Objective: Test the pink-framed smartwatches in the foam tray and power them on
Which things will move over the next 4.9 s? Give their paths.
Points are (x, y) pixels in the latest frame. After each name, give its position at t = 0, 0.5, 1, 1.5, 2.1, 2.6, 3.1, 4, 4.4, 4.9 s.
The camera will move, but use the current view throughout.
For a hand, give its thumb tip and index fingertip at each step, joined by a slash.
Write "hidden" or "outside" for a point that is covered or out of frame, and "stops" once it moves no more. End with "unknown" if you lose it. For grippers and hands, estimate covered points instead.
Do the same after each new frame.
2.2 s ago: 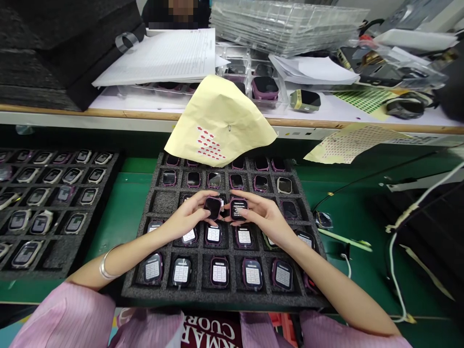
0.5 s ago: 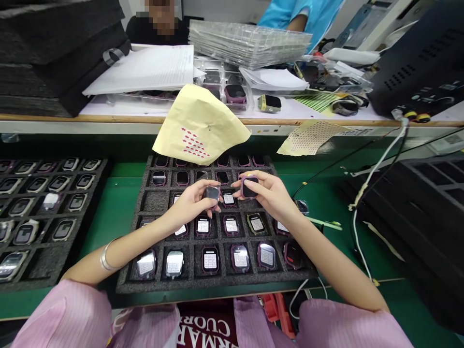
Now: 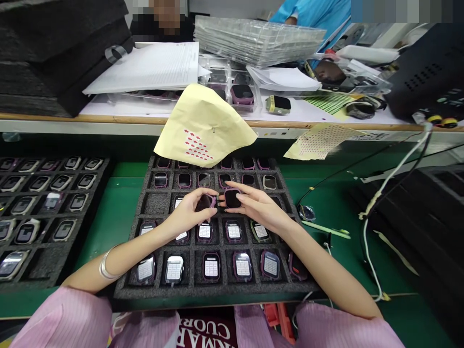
pink-framed smartwatch: (233, 198) (233, 203) (233, 206) (236, 204) (234, 204) (236, 207) (233, 201) (236, 200) stops
left hand: (218, 209)/(219, 195) (215, 214)/(219, 198) (210, 214)/(217, 201) (207, 211)/(213, 199) (207, 210)/(214, 197) (208, 212)/(215, 198) (213, 206)/(215, 189) (208, 214)/(215, 190) stops
right hand: (237, 196)/(226, 182) (236, 206)/(229, 192) (237, 205)/(228, 191) (239, 204)/(231, 189) (237, 205)/(229, 191) (241, 208)/(232, 193) (238, 199)/(227, 187) (233, 213)/(231, 190) (235, 213)/(232, 187) (239, 199)/(232, 191)

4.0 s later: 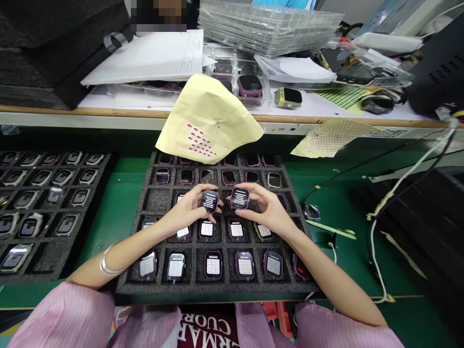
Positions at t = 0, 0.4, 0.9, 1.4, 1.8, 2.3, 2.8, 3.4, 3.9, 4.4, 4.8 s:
pink-framed smartwatch: (210, 200) (210, 200) (214, 203) (214, 203) (213, 205) (213, 205) (209, 205) (201, 198) (204, 200) (202, 202) (204, 206)
pink-framed smartwatch: (240, 198) (240, 198) (241, 202) (242, 202) (242, 204) (256, 199) (257, 201) hidden hidden hidden hidden
pink-framed smartwatch: (281, 202) (281, 202) (281, 202) hidden hidden hidden (279, 206) (235, 188) (235, 202) stops
left hand: (211, 213)/(218, 188) (214, 213)/(218, 188) (215, 213)/(221, 191) (219, 204)/(221, 192) (220, 203)/(221, 194) (221, 210)/(220, 195) (221, 213)/(219, 195) (214, 203)/(212, 188) (215, 207)/(215, 192) (214, 209)/(214, 199) (212, 213)/(219, 199)
right hand: (237, 212)/(235, 188) (239, 212)/(236, 185) (243, 198)/(236, 189) (246, 196)/(237, 189) (245, 199)/(236, 190) (255, 207)/(249, 189) (274, 196)/(275, 193) (240, 186)/(230, 172) (240, 206)/(229, 188) (236, 208)/(225, 190) (237, 208)/(227, 190)

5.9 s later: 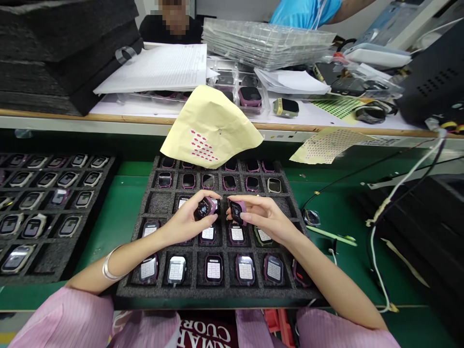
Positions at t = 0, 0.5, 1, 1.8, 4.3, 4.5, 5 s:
pink-framed smartwatch: (204, 207) (210, 201) (213, 207) (213, 208) (178, 205) (178, 211) (168, 210)
pink-framed smartwatch: (236, 211) (235, 205) (238, 207) (240, 210) (287, 229) stops
white-framed smartwatch: (274, 185) (274, 185) (274, 185) (274, 185) hidden (277, 203) (281, 242)
left hand: (214, 215)/(220, 200) (213, 208)/(218, 189) (212, 213)/(222, 194) (220, 209)/(223, 197) (187, 216)/(185, 192) (190, 221)/(188, 197) (179, 222)/(177, 197)
right hand: (239, 215)/(229, 198) (241, 203)/(229, 192) (240, 209)/(233, 188) (246, 200)/(233, 191) unknown

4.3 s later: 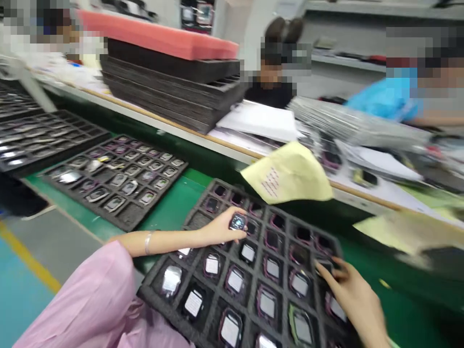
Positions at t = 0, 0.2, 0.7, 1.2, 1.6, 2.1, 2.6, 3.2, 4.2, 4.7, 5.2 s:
pink-framed smartwatch: (238, 222) (235, 228) (229, 223) (231, 228) (252, 230) (242, 237) (240, 236) (241, 232) (240, 233) (243, 233) (243, 237)
white-framed smartwatch: hidden (330, 270) (338, 302) (297, 247) (291, 242) (291, 253) (287, 253) (277, 246) (278, 252) (271, 250) (269, 252)
left hand: (245, 235)/(246, 215) (244, 241)/(246, 220) (237, 236)/(239, 216) (239, 243)/(241, 222) (261, 244)/(261, 226) (254, 248)/(255, 235) (247, 244)/(254, 235) (248, 242)/(255, 230) (248, 243)/(254, 233) (249, 240)/(252, 225) (245, 249)/(254, 229)

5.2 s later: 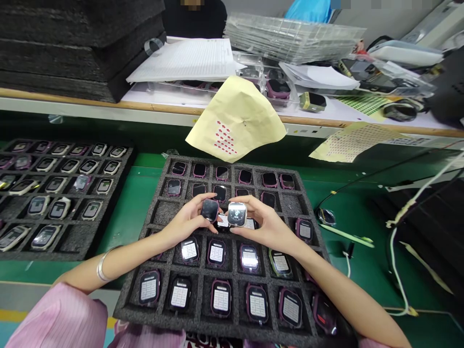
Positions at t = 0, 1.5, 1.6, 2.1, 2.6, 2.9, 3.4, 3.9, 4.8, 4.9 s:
pink-framed smartwatch: (210, 209) (211, 214) (211, 214) (205, 214) stops
white-framed smartwatch: (237, 214) (296, 208) (298, 207) (296, 207) stops
pink-framed smartwatch: hidden (269, 202) (269, 202) (266, 198) (238, 202) (236, 206) (239, 217) (239, 217) (237, 220) (237, 220)
left hand: (213, 221)/(219, 194) (214, 226)/(219, 198) (214, 226)/(220, 198) (215, 223)/(215, 204) (213, 220)/(216, 203) (212, 220)/(217, 203) (211, 224)/(218, 209) stops
right hand: (233, 228)/(231, 202) (293, 214)/(287, 196) (295, 215)/(289, 196) (258, 197)/(262, 191) (243, 201)/(236, 186) (240, 209)/(232, 191) (244, 223)/(232, 201) (241, 221)/(231, 200) (236, 225)/(226, 205) (236, 225)/(226, 205)

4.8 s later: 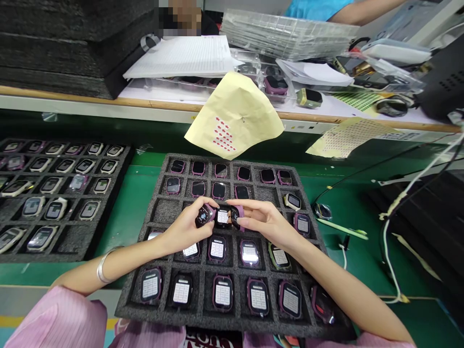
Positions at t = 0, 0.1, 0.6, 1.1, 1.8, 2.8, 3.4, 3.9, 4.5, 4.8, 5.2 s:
pink-framed smartwatch: (204, 215) (204, 212) (202, 215) (212, 208) (213, 209) (205, 206) (163, 207) stops
pink-framed smartwatch: (237, 216) (237, 216) (240, 218) (235, 217) (239, 212) (238, 210) (241, 211) (238, 210) (239, 206) (241, 210) (240, 211)
pink-framed smartwatch: (173, 185) (173, 185) (173, 185) (173, 185) (173, 185) (173, 185) (173, 187) (174, 175) (186, 182) (197, 192) (193, 197)
left hand: (210, 221)/(218, 207) (210, 219)/(217, 205) (211, 220)/(217, 206) (213, 213)/(218, 194) (213, 217)/(221, 197) (212, 220)/(210, 190) (180, 183)/(174, 176) (179, 168)/(182, 170) (195, 184)/(199, 174) (202, 197)/(206, 178) (208, 202)/(208, 187)
right hand: (236, 220)/(226, 201) (237, 220)/(227, 201) (240, 224)/(228, 204) (240, 211)/(227, 199) (241, 212)/(232, 192) (244, 209)/(235, 193) (246, 209)/(236, 195) (244, 209)/(234, 194) (244, 205)/(235, 192) (244, 208)/(235, 193) (244, 209)/(235, 195)

